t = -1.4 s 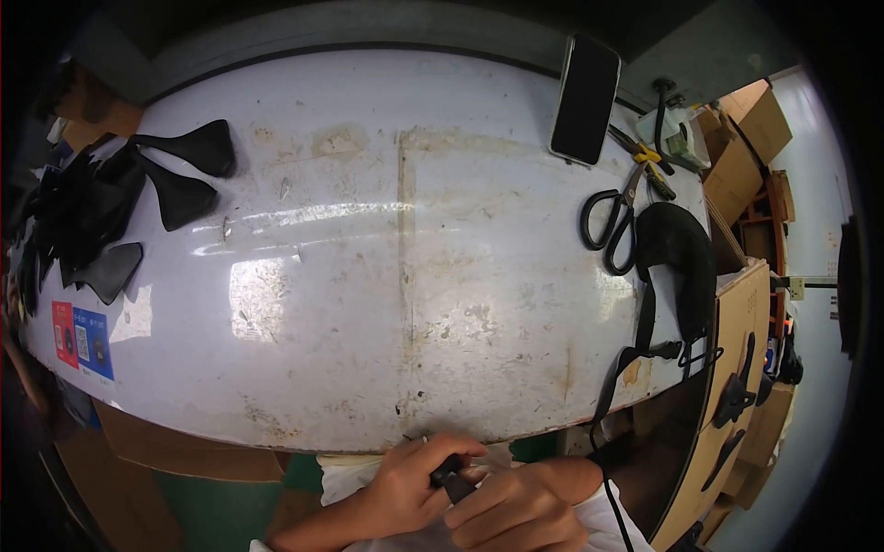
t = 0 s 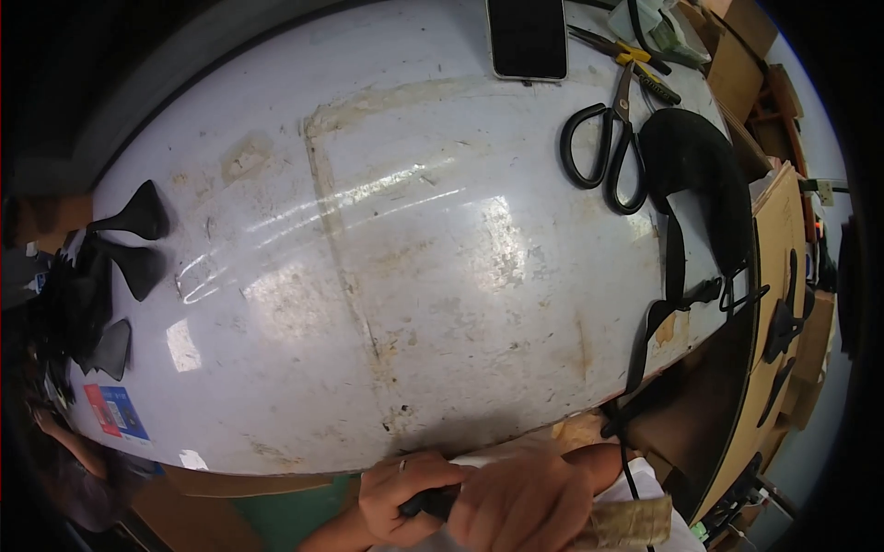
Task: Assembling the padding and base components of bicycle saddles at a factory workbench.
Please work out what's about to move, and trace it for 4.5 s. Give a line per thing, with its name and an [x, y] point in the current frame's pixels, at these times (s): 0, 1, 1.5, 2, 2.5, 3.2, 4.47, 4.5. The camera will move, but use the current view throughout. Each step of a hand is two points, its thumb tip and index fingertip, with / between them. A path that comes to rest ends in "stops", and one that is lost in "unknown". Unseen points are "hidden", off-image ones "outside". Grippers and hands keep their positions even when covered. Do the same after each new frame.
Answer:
black bicycle saddle with cutout: [432, 504] [429, 536] [360, 506] [350, 486] [286, 510] [466, 492] [739, 304] [750, 300]
flat scraper tool with taped brown handle: [608, 524] [519, 299] stops
left hand: [449, 496]/[458, 467] outside outside/[277, 471] [432, 530]/[335, 444] [235, 483]/[275, 476] [445, 484]/[423, 417] [147, 282]/[113, 279] [126, 273]/[86, 283]
right hand: outside [460, 514]/[457, 452] [447, 514]/[461, 492] [433, 510]/[453, 487] outside/[361, 531] [504, 435]/[473, 425] [742, 340]/[740, 328] [763, 342]/[762, 329]

